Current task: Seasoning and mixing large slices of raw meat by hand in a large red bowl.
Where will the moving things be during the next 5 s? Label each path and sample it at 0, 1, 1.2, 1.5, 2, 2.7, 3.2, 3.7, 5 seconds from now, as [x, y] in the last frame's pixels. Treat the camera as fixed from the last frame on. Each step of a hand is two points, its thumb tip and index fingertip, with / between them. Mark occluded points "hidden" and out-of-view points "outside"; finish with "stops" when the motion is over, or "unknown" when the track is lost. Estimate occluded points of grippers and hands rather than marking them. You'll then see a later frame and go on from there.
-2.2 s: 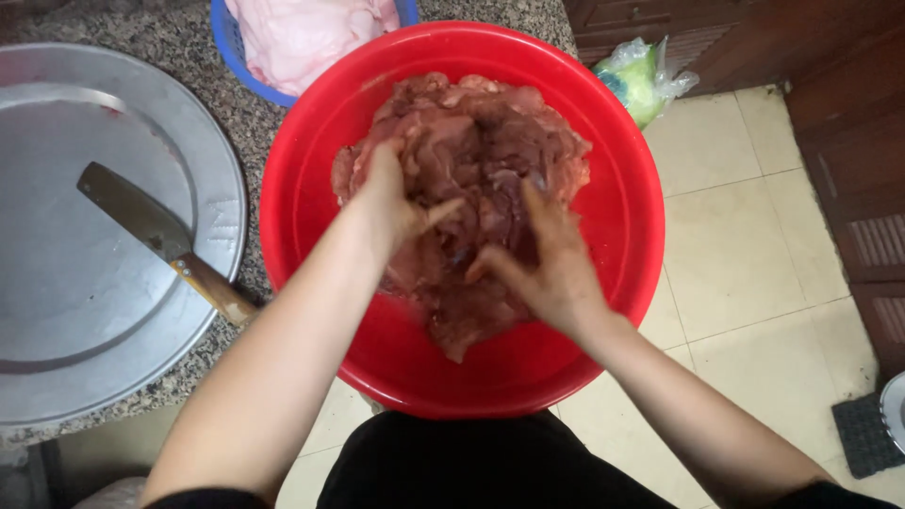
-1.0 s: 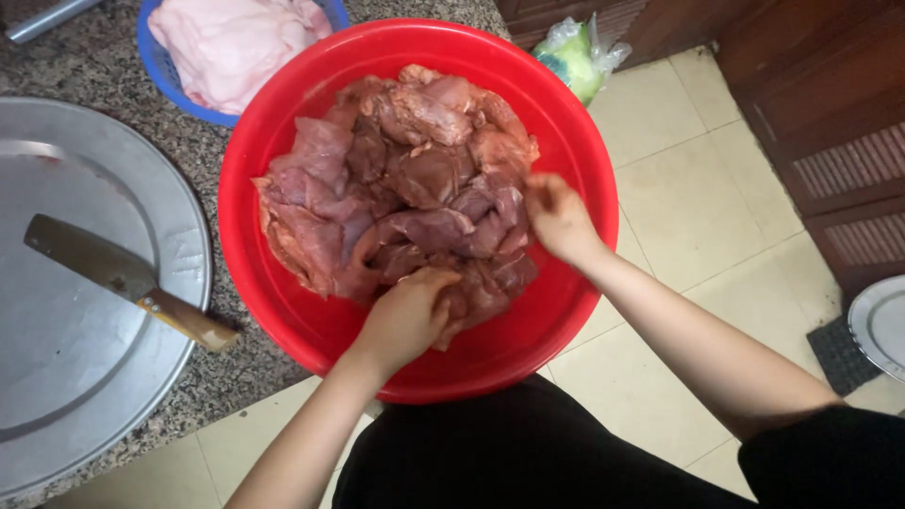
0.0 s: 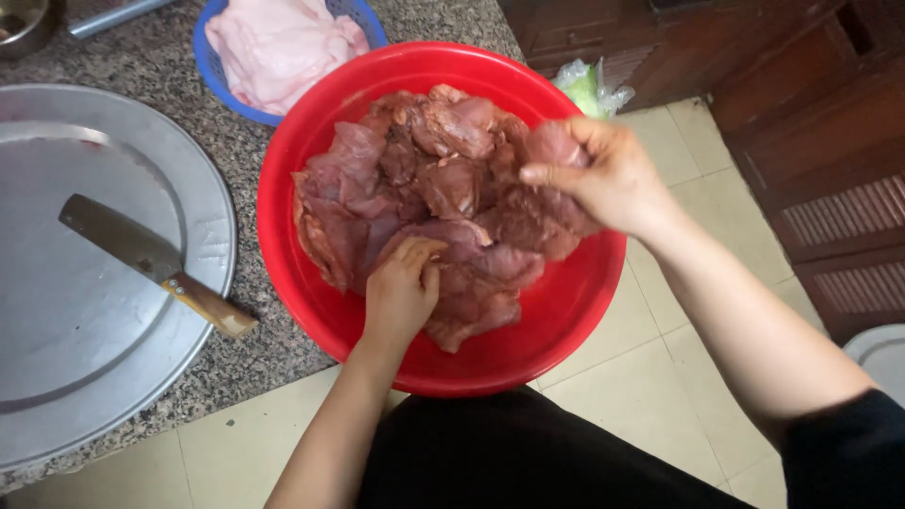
marbled raw meat slice: [549, 191] [440, 167] [440, 170] [468, 182] stops
orange-red raw meat slice: hidden hidden hidden hidden [469, 309] [470, 304] [543, 270] [527, 208] [507, 218]
pink raw meat slice: hidden hidden hidden hidden hidden [409, 257] [429, 253] [397, 223] [409, 176]
left hand: [432, 267]/[447, 248] [389, 257]/[388, 225] [391, 256]/[388, 223] [404, 256]/[406, 232] [451, 285]/[450, 242] [439, 277]/[436, 256] [446, 233]/[441, 246] [397, 180]/[402, 204] [355, 250]/[360, 230]
right hand: [520, 181]/[545, 166] [405, 243]/[384, 209] [456, 271]/[432, 246] [502, 235]/[500, 229] [477, 330]/[492, 331] [477, 299]/[470, 287] [536, 253]/[534, 236] [557, 200]/[566, 175] [516, 238]/[527, 191]

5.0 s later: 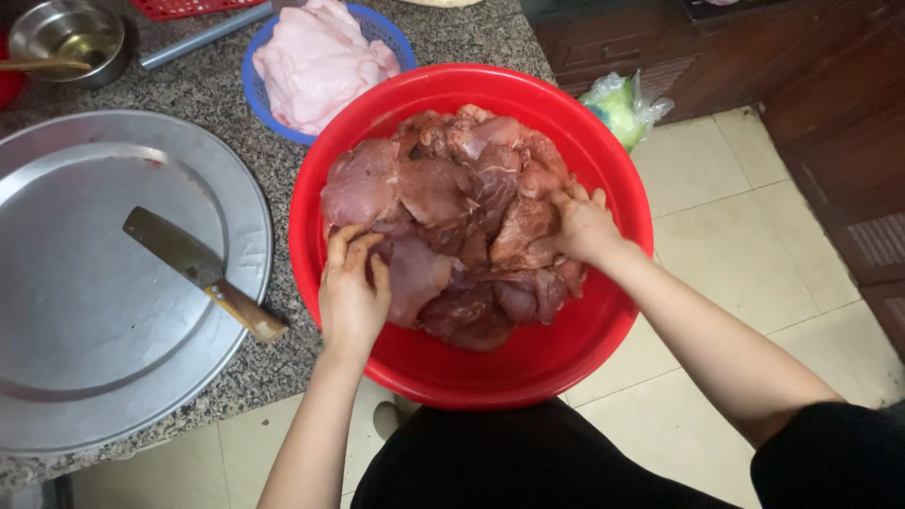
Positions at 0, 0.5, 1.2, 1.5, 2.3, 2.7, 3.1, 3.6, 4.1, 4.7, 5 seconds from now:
orange-red raw meat slice: [529, 230] [537, 245] [613, 201] [543, 178] [522, 208] [521, 216] [523, 208] [542, 193] [588, 194] [621, 184] [545, 208]
right hand: [537, 251]/[550, 204] [551, 247]/[561, 223] [627, 171]/[637, 161] [541, 241]/[543, 220] [525, 239]/[556, 182] [544, 233]/[547, 211] [489, 265]/[554, 201] [564, 213]/[566, 200] [606, 166]/[602, 166] [649, 134]/[640, 140] [588, 141]/[585, 137]

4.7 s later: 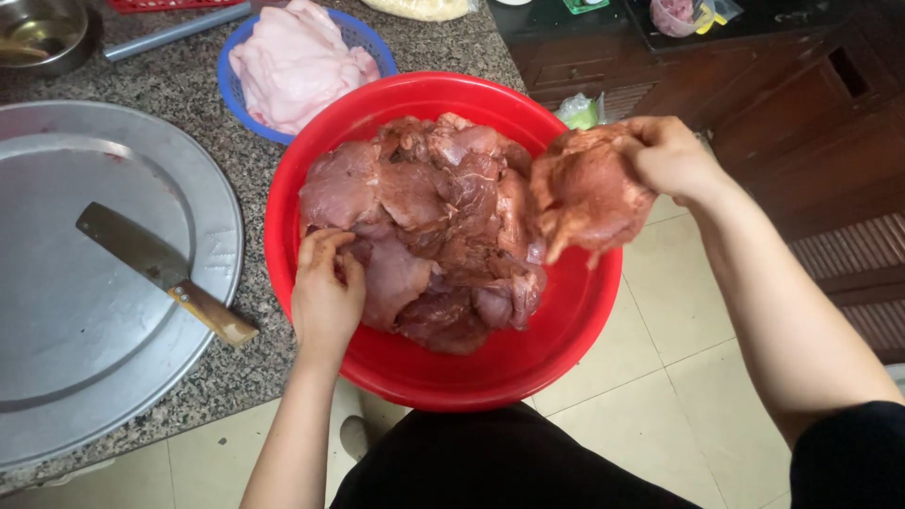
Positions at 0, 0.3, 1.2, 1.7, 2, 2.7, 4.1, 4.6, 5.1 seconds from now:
pile of raw meat slices: [424, 226] [424, 226] [424, 226] [424, 226] [424, 226] [424, 226] [424, 226] [424, 226] [435, 204]
orange-red raw meat slice: [591, 191] [523, 208] stops
dark red raw meat slice: [443, 321] [443, 321] [443, 321] [440, 318] [475, 278] [558, 117] [455, 154] stops
left hand: [351, 259]/[353, 241] [348, 258]/[353, 242] [350, 257]/[351, 241] [346, 253]/[351, 237] [349, 257]/[352, 241] [344, 260]/[346, 238] [352, 254]/[355, 238] [349, 250]/[352, 233] [356, 241]/[359, 224]
right hand: [617, 143]/[608, 148] [562, 146]/[559, 143] [478, 283]/[474, 266] [433, 319]/[432, 296] [490, 259]/[494, 256] [580, 84]/[589, 101] [502, 150]/[504, 146] [504, 222]/[497, 178] [528, 278]/[536, 271]

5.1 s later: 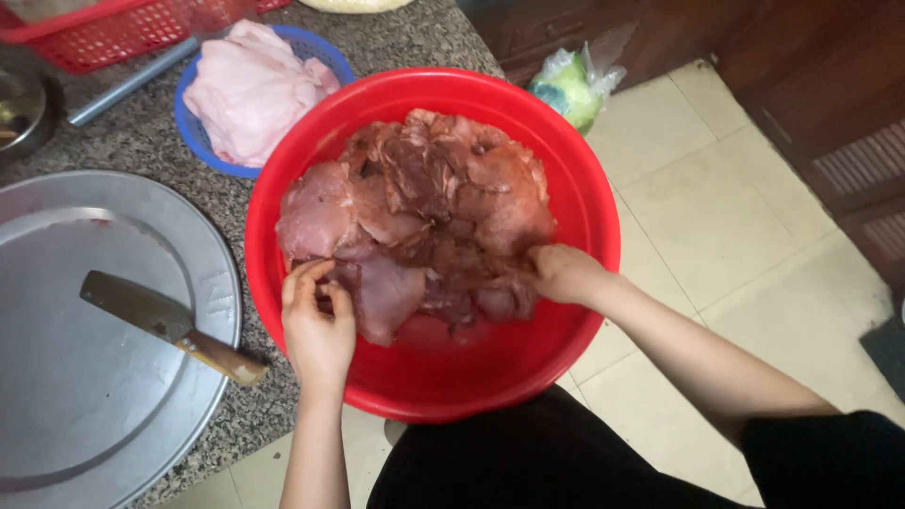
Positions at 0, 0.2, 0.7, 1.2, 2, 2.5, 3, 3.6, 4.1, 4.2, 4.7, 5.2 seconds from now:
pile of raw meat slices: [416, 221] [416, 220] [414, 222] [410, 226] [427, 219] [428, 204] [428, 223] [433, 226] [444, 238] [442, 253] [462, 260] [454, 246]
left hand: [334, 284]/[334, 268] [339, 285]/[338, 268] [339, 291]/[341, 274] [440, 301]/[440, 286] [387, 248]/[354, 285] [397, 260]/[370, 277] [377, 229]/[380, 242] [334, 203]/[305, 228] [363, 171]/[342, 198] [403, 208]/[356, 221] [521, 371]/[459, 270] [435, 281]/[419, 209]
right hand: [525, 281]/[532, 269] [499, 307]/[513, 285] [525, 266]/[540, 268] [525, 256]/[545, 245] [443, 261]/[439, 312] [455, 221]/[442, 232] [503, 186]/[469, 203] [528, 132]/[531, 148] [379, 111]/[406, 129] [357, 136]/[378, 154] [502, 337]/[453, 261] [482, 249]/[444, 207]

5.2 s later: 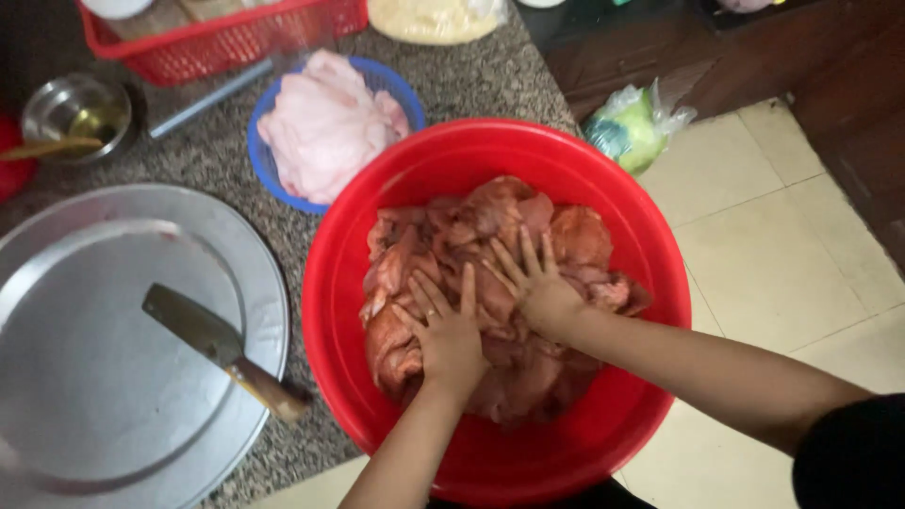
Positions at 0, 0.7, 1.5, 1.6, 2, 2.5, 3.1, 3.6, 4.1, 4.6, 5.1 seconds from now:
pile of raw meat slices: [495, 300] [501, 285] [498, 315] [495, 314] [496, 310] [489, 303] [491, 304] [496, 286] [474, 282] [478, 265] [489, 259]
left hand: [474, 339]/[464, 265] [447, 184]/[428, 214] [497, 399]/[452, 332] [497, 403]/[473, 359] [497, 339]/[448, 247] [441, 300]/[411, 248] [431, 324]/[407, 331] [405, 316]/[424, 299] [415, 297]/[456, 295] [436, 253]/[493, 257] [396, 211]/[433, 266]
right hand: [524, 306]/[489, 260] [532, 195]/[545, 226] [476, 354]/[451, 276] [497, 373]/[472, 282] [541, 366]/[565, 274] [553, 297]/[553, 222] [516, 324]/[548, 303] [529, 295]/[518, 325] [518, 269]/[498, 286] [500, 192]/[519, 236] [467, 294]/[487, 231]

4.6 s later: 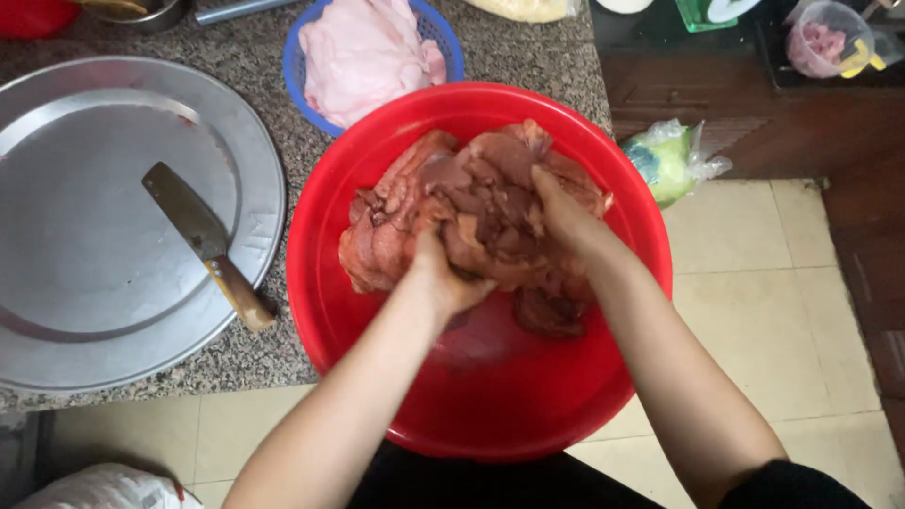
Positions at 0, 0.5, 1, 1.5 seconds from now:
pile of raw meat slices: [478, 223] [490, 221] [469, 227] [478, 254]
left hand: [440, 198]/[495, 221] [413, 145]/[433, 214] [382, 234]/[366, 219] [414, 271]/[404, 211]
right hand: [522, 155]/[527, 206] [459, 249]/[496, 193] [431, 255]/[444, 215] [548, 331]/[539, 312]

